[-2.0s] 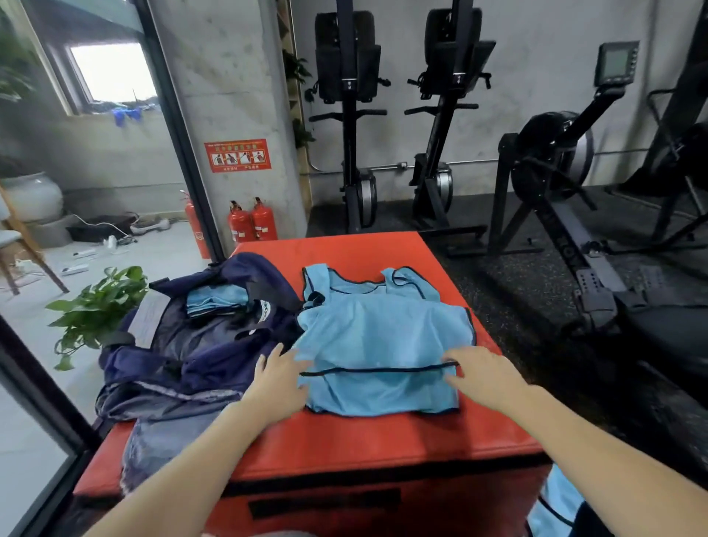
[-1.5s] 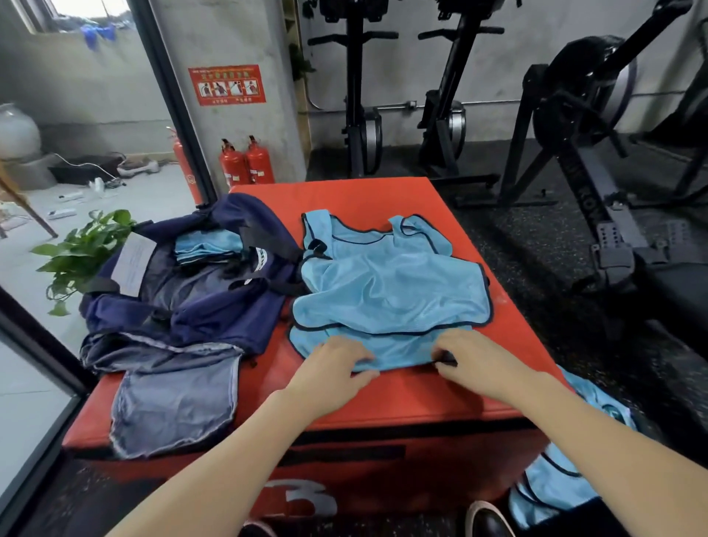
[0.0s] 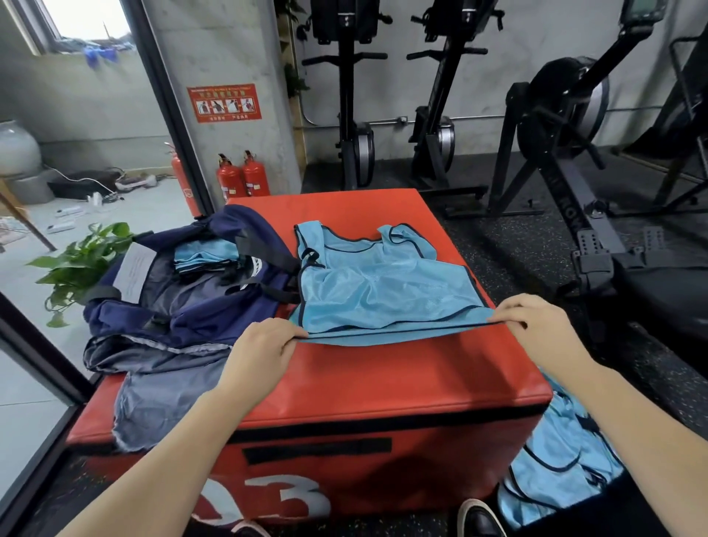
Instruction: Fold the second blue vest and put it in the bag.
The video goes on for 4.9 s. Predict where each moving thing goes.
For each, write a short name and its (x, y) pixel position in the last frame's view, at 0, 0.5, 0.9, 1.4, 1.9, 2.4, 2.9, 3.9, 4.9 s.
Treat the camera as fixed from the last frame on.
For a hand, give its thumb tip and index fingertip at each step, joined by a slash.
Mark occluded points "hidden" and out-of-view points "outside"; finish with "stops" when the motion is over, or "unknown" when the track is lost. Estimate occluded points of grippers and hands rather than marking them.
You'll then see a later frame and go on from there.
light blue vest with black trim: (385, 286) (385, 310) (383, 303) (388, 304) (387, 299) (386, 302) (389, 306) (381, 305) (404, 147)
left hand: (290, 339)/(304, 335) (311, 401)/(305, 410) (366, 339)/(371, 333) (366, 313)/(382, 309) (399, 316)/(402, 309) (377, 326)/(393, 312) (320, 334)/(335, 329) (316, 381)/(314, 377) outside
right hand: (509, 324)/(490, 324) (493, 367)/(478, 367) (423, 335)/(414, 327) (420, 319)/(417, 318) (422, 315)/(417, 316) (436, 321)/(423, 312) (476, 331)/(460, 324) (487, 360)/(475, 358) outside

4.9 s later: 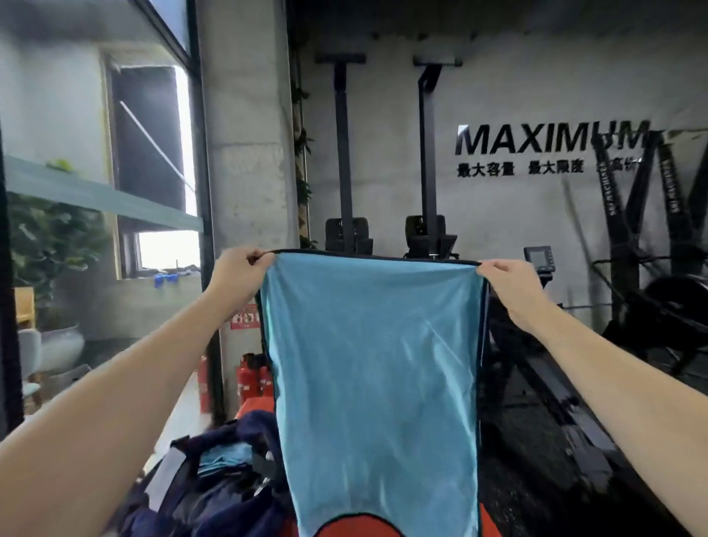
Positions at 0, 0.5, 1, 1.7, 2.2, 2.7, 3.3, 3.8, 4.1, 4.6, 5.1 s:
light blue vest with black trim: (376, 393) (362, 377) (357, 410) (353, 420) (359, 410) (362, 297) (374, 476) outside outside outside outside
left hand: (271, 253)/(275, 265) (266, 252)/(263, 251) (276, 317)/(267, 311) (268, 311)/(257, 317) (284, 317)/(282, 320) (295, 230)/(295, 231) (281, 500)/(296, 495) outside (326, 518)/(310, 534) (312, 517)/(317, 503) (300, 502)/(293, 514)
right hand: (476, 269)/(470, 270) (466, 253)/(461, 250) (443, 305)/(442, 300) (437, 306)/(440, 305) (432, 311)/(433, 315) (430, 227)/(430, 229) (473, 507)/(466, 504) outside (512, 507)/(495, 502) (425, 495)/(421, 491) (330, 490)/(335, 484)

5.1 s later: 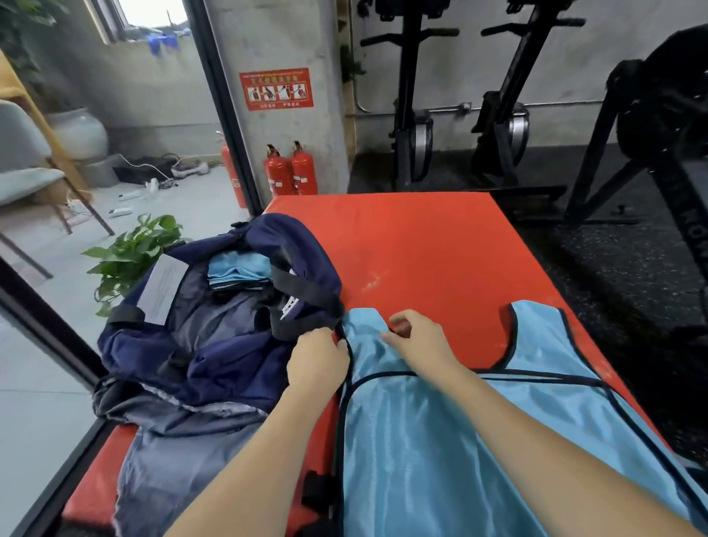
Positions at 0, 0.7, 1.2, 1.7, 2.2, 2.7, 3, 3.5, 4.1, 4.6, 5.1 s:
light blue vest with black trim: (465, 448) (457, 438) (468, 437) (484, 455) (488, 446) (491, 461) (487, 464) (496, 459) (479, 414) (474, 404) (478, 402)
left hand: (340, 340)/(331, 351) (372, 318)/(367, 311) (350, 317)/(349, 300) (415, 352)/(418, 335) (446, 388)/(424, 341) (395, 394)/(385, 354) (362, 395)/(368, 375) (367, 374)/(364, 374) (359, 342)/(357, 339) (356, 330)/(352, 302) (454, 457)/(415, 397)
right hand: (382, 333)/(389, 324) (392, 310)/(387, 301) (404, 332)/(399, 312) (500, 350)/(502, 345) (521, 331)/(534, 305) (558, 395)/(553, 367) (589, 398)/(588, 368) (591, 381)/(601, 384) (560, 340)/(564, 334) (547, 322)/(558, 302) (585, 456)/(565, 408)

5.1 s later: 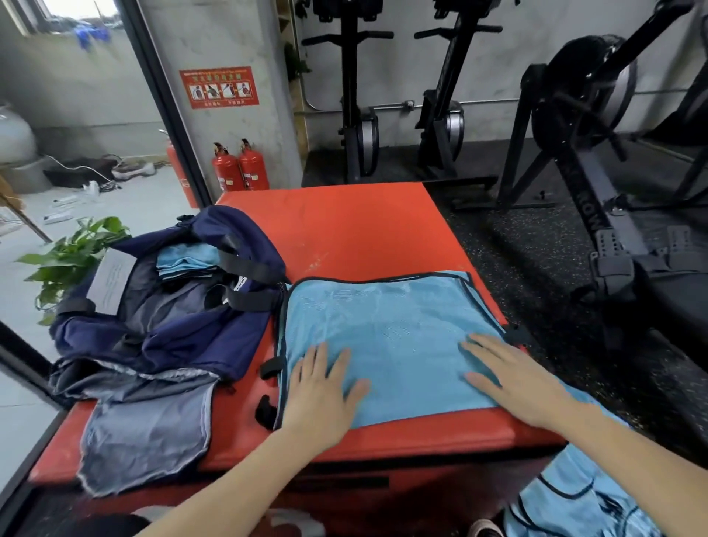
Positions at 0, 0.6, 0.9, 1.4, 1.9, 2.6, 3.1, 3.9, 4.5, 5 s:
light blue vest with black trim: (393, 345) (389, 349) (395, 350) (401, 342) (425, 315) (374, 347) (367, 354) (371, 365) (383, 383) (389, 374)
left hand: (368, 383)/(346, 349) (356, 490)/(329, 463) (346, 434)/(322, 390) (350, 386)/(321, 360) (353, 296)/(348, 274) (288, 388)/(301, 373) (304, 469)/(305, 424) (297, 464)/(305, 444) (295, 421)/(295, 424) (304, 342)/(307, 341)
right hand: (468, 373)/(463, 346) (515, 415)/(501, 391) (518, 392)/(495, 371) (530, 400)/(512, 389) (470, 402)/(474, 407) (278, 433)/(299, 424) (452, 444)/(445, 421) (460, 449)/(460, 441) (461, 410)/(471, 417) (456, 341)/(455, 343)

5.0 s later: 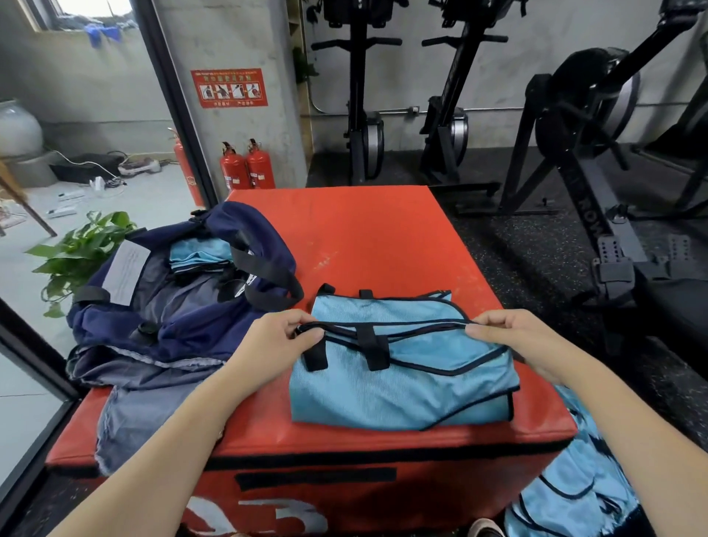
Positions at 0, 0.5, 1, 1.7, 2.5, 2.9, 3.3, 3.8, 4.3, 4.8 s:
light blue vest with black trim: (400, 365) (393, 350) (386, 350) (388, 348) (403, 349) (398, 349) (400, 350) (396, 345) (404, 344) (396, 342)
left hand: (319, 333)/(321, 333) (321, 305)/(314, 304) (333, 308)/(330, 284) (361, 304)/(367, 301) (367, 316)/(366, 309) (356, 294)/(351, 301) (361, 301)/(353, 303) (390, 305)/(370, 297) (423, 328)/(415, 306) (373, 419)/(370, 395)
right hand: (468, 334)/(465, 338) (440, 307)/(445, 302) (384, 327)/(386, 316) (369, 293)/(373, 307) (446, 320)/(449, 314) (448, 297)/(455, 304) (418, 306)/(417, 298) (433, 306)/(435, 312) (449, 364)/(464, 366) (455, 404)/(437, 383)

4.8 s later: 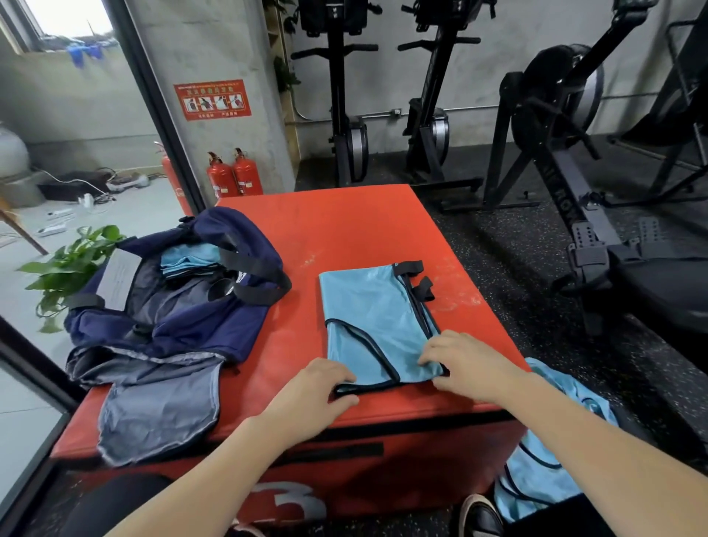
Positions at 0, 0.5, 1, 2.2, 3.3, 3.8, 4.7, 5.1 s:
light blue vest with black trim: (376, 327) (380, 323) (399, 343) (394, 336) (381, 315) (379, 308) (389, 336) (383, 344)
left hand: (357, 398)/(355, 377) (365, 380)/(355, 368) (352, 335)/(339, 352) (341, 331)/(333, 305) (359, 345)/(360, 343) (351, 343)/(357, 339) (364, 315)/(364, 319) (348, 320)/(355, 314)
right hand: (433, 379)/(417, 362) (425, 371)/(433, 368) (440, 329)/(455, 329) (406, 296)/(414, 303) (395, 316)/(402, 315) (376, 354)/(379, 352) (415, 327)/(412, 325) (392, 320)/(404, 317)

